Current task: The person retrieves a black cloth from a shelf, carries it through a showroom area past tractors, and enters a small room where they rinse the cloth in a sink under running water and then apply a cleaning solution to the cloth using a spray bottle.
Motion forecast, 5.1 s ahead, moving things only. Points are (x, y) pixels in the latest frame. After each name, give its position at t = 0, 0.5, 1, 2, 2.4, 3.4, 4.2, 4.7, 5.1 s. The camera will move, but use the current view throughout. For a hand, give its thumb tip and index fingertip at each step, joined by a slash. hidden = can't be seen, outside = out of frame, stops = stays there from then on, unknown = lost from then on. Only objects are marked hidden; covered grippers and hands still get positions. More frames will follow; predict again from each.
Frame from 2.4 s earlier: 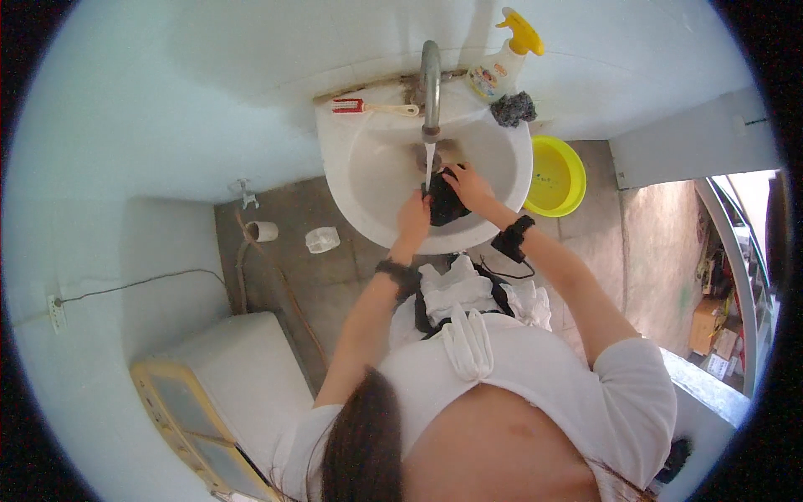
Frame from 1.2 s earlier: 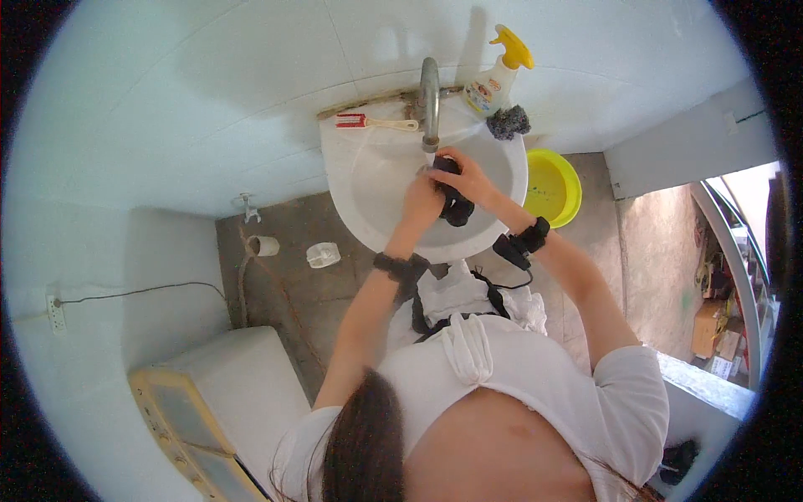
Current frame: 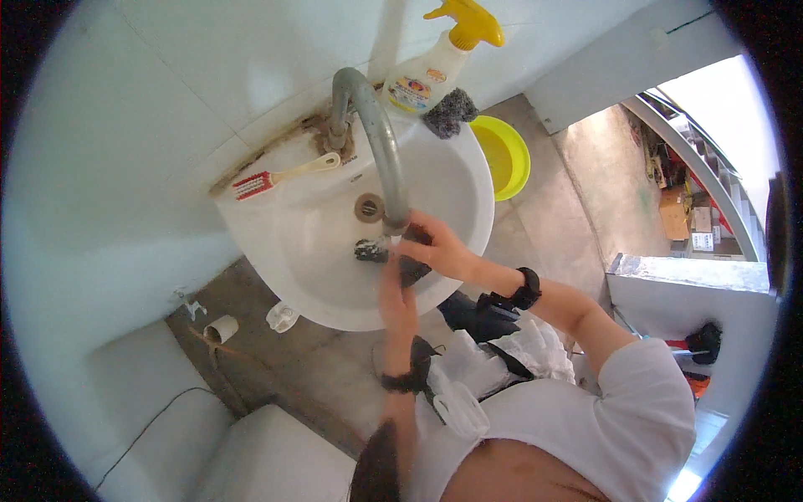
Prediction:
black cloth: (399, 260) (417, 247) (384, 262) (394, 254) (397, 261) (393, 248) (388, 269) (403, 248) (427, 223)
white spray bottle with yellow trigger: (435, 65) (435, 65) (435, 65) (435, 65) (435, 65) (435, 65) (406, 99) (508, 111) (524, 162)
left hand: (405, 283)/(395, 259) (382, 292)/(379, 278) (314, 275)/(305, 267) (368, 324)/(367, 302) (387, 304)/(376, 283) (378, 276)/(366, 266) (356, 260)/(352, 251) (371, 253)/(357, 238) (424, 238)/(399, 220)
right hand: (396, 250)/(389, 233) (419, 223)/(422, 212) (450, 205)/(435, 191) (459, 266)/(450, 251) (384, 226)/(375, 233) (417, 162)/(426, 136) (362, 79)/(362, 54) (448, 73)/(442, 28) (482, 142)/(479, 122)

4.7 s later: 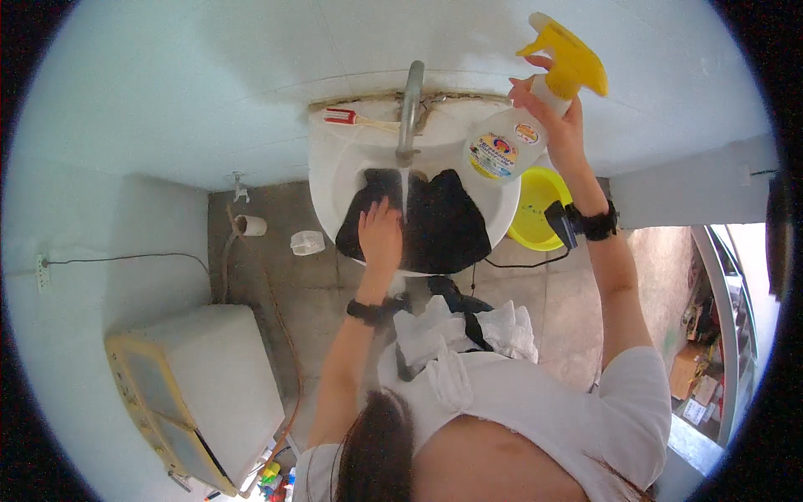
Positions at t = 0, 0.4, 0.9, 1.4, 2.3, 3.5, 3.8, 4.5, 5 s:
black cloth: (420, 223) (447, 210) (454, 216) stops
white spray bottle with yellow trigger: (527, 119) (536, 175) (548, 236) (555, 244) (529, 268) (514, 288) (508, 287) (512, 284) (525, 282)
small metal faucet handle: (433, 100) hidden hidden hidden (458, 92) hidden hidden hidden hidden
left hand: (399, 227)/(395, 208) (448, 240)/(435, 213) (554, 287)/(531, 247) (472, 213)/(473, 195) (432, 104)/(439, 94) (533, 324)/(521, 294) (532, 322)/(516, 290) (529, 319)/(516, 288) (531, 321)/(526, 288)
right hand: (516, 97)/(526, 62) (523, 166)/(529, 150) (534, 226)/(529, 204) (547, 243)/(542, 197) (505, 274)/(502, 236) (481, 243)/(471, 240) (467, 243)/(465, 245) (479, 235)/(476, 236) (514, 237)/(510, 234)

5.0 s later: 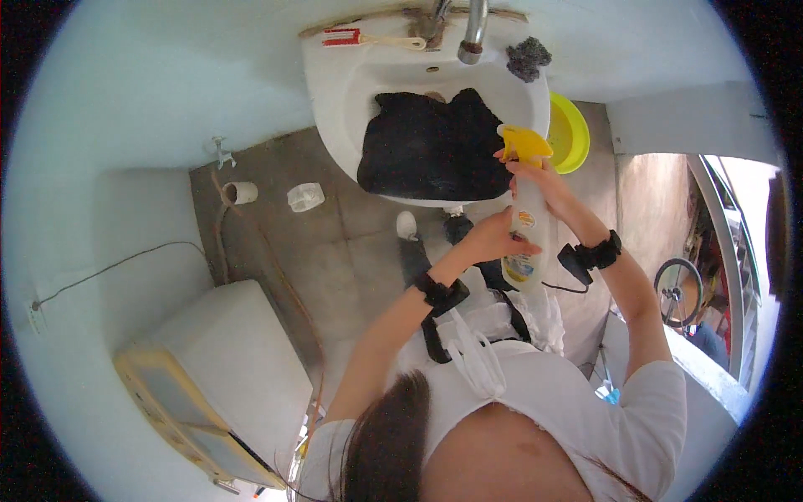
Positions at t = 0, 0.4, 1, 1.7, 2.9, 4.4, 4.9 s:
white spray bottle with yellow trigger: (526, 213) (534, 218) (590, 210) (628, 226) (590, 229) (582, 258) (534, 248)
left hand: (534, 253)/(526, 218) (538, 256)/(537, 226) (481, 214)/(465, 175) (484, 228)/(476, 195) (553, 269)/(545, 214) (576, 294)/(574, 266) (546, 275)/(534, 251)
right hand: (509, 166)/(504, 163) (526, 169)/(524, 165) (606, 189)/(606, 182) (670, 204)/(666, 175) (576, 192)/(569, 171) (570, 227)/(566, 214) (492, 219)/(490, 209)

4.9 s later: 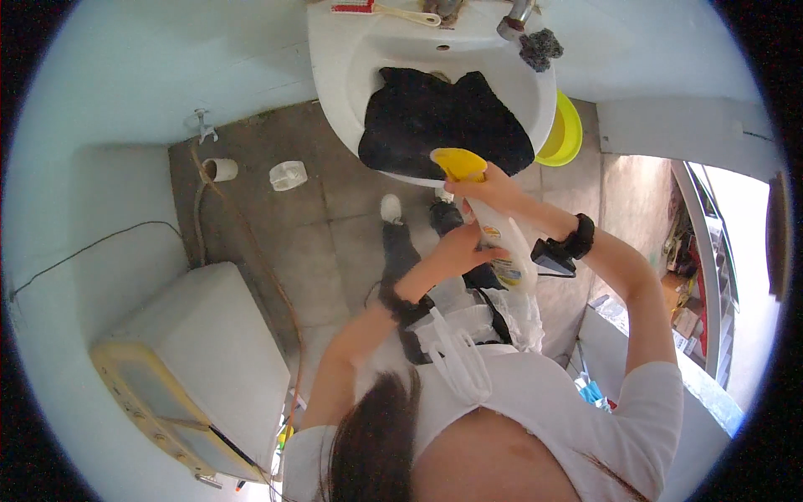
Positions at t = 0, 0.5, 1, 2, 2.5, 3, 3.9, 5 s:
white spray bottle with yellow trigger: (493, 226) (486, 225) (497, 187) (531, 188) (533, 225) (544, 247) (543, 245) (431, 223)
left hand: (506, 255)/(495, 232) (494, 258)/(489, 229) (502, 213)/(504, 194) (527, 205)/(529, 196) (528, 245)/(534, 232) (538, 271)/(545, 257) (536, 265)/(544, 254) (410, 246)/(423, 231)
right hand: (447, 193)/(448, 184) (443, 189)/(447, 190) (468, 128)/(474, 134) (522, 127)/(519, 130) (526, 169)/(525, 169) (536, 202)/(535, 178) (528, 187)/(532, 180) (415, 165)/(421, 162)

